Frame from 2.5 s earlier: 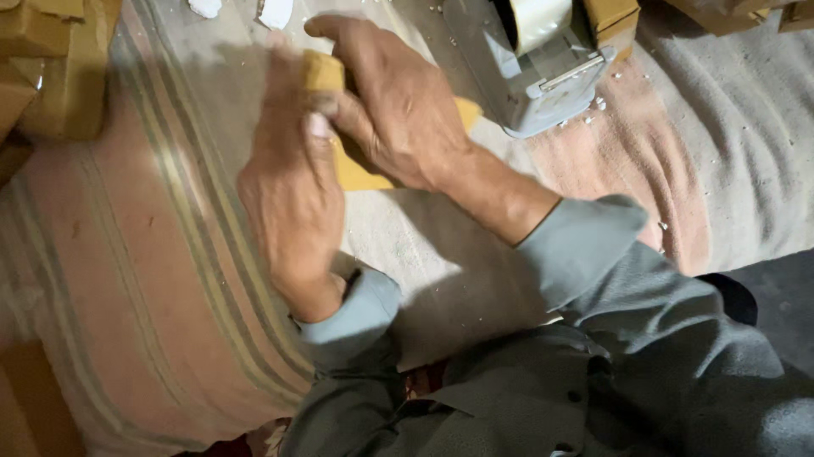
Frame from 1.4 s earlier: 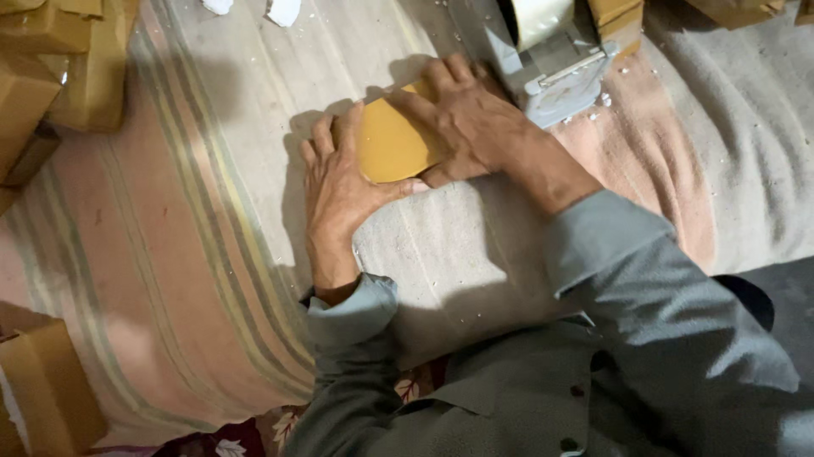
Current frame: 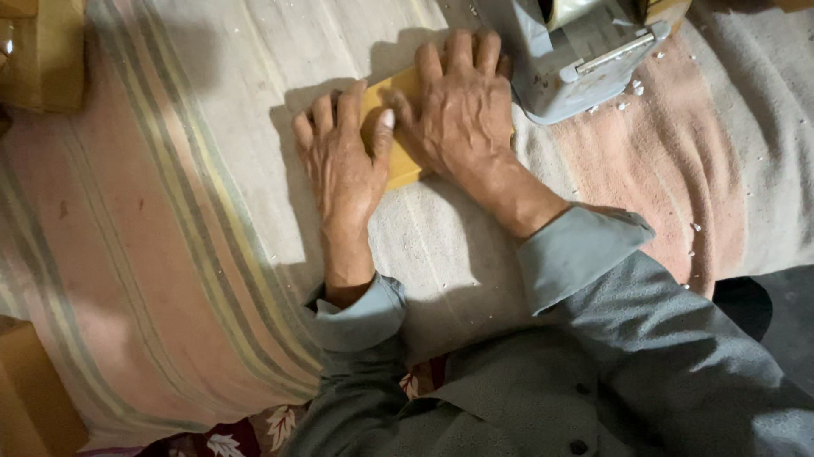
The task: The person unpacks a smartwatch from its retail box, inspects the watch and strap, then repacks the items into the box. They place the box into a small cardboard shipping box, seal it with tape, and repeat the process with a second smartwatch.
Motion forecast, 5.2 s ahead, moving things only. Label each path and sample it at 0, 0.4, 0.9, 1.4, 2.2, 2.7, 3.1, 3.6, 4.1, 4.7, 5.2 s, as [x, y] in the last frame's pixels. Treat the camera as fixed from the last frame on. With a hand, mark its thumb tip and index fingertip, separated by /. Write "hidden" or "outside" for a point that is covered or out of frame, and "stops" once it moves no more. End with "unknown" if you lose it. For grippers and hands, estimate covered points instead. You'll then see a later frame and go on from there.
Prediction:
small yellow-brown cardboard box: [410, 129] [424, 134] [410, 124] [416, 120] [405, 139] [411, 106] [408, 113] [408, 113] [414, 111] [407, 114] [412, 125]
left hand: [386, 118]/[360, 90] [399, 118]/[375, 87] [385, 112]/[374, 88] [373, 113]/[362, 84] [362, 147]/[334, 107] [375, 108]/[359, 71] [382, 99]/[359, 76] [402, 192]/[366, 84] [400, 190]/[372, 97] [363, 112]/[357, 75] [379, 113]/[364, 81]
right hand: [410, 94]/[437, 61] [416, 102]/[449, 69] [395, 143]/[400, 84] [411, 178]/[415, 81] [427, 161]/[451, 101] [376, 106]/[382, 57] [386, 66]/[422, 47] [429, 173]/[416, 67] [423, 184]/[428, 68] [421, 71]/[422, 32] [437, 91]/[442, 44]

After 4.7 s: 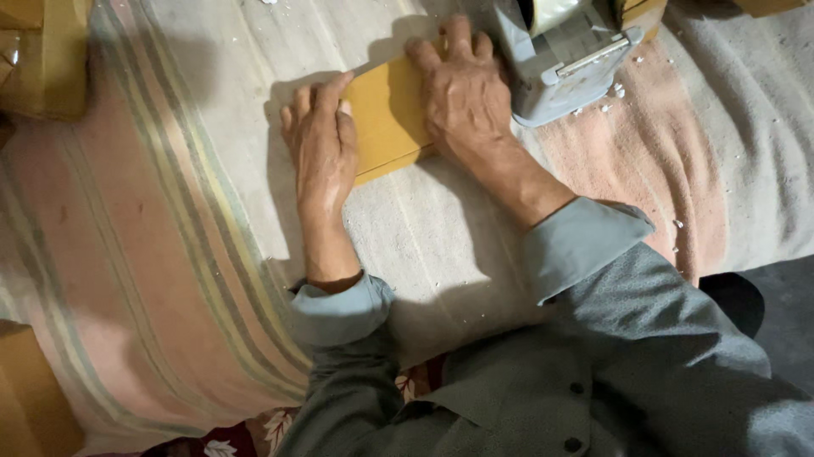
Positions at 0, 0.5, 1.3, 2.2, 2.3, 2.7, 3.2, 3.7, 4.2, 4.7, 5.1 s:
small yellow-brown cardboard box: [397, 112] [402, 122] [406, 117] [412, 114] [410, 113] [410, 114] [412, 110] [402, 124] [439, 116] [599, 77] [562, 82]
left hand: [354, 111]/[348, 75] [370, 111]/[355, 80] [380, 110]/[360, 74] [411, 178]/[379, 72] [410, 178]/[380, 71] [414, 175]/[383, 70] [419, 172]/[384, 62] [413, 177]/[376, 74] [413, 132]/[267, 41] [581, 59]/outside [510, 31]/[444, 16]
right hand: [410, 70]/[410, 33] [426, 90]/[430, 45] [405, 87]/[417, 52] [410, 169]/[409, 58] [411, 167]/[407, 58] [414, 155]/[416, 65] [416, 127]/[416, 55] [417, 124]/[416, 53] [537, 54]/outside outside outside

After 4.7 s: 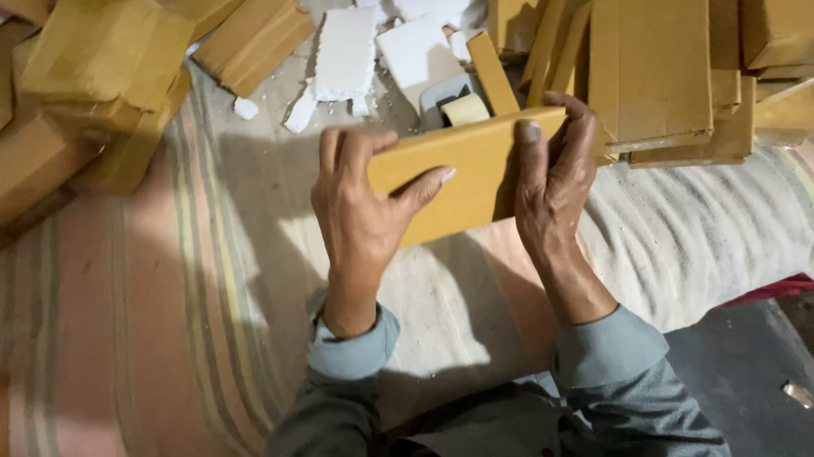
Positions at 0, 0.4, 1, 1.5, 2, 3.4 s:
small yellow-brown cardboard box: [460, 178] [447, 183] [460, 191] [443, 166] [450, 201] hidden
left hand: [443, 166]/[387, 141] [415, 159]/[387, 155] [425, 166]/[411, 151] [384, 147]/[378, 146] [439, 199]/[438, 152] [275, 152]/[275, 139]
right hand: [518, 128]/[552, 102] [511, 118]/[535, 105] [435, 139]/[451, 147] [517, 129]/[521, 115] [485, 134]/[481, 119] unknown

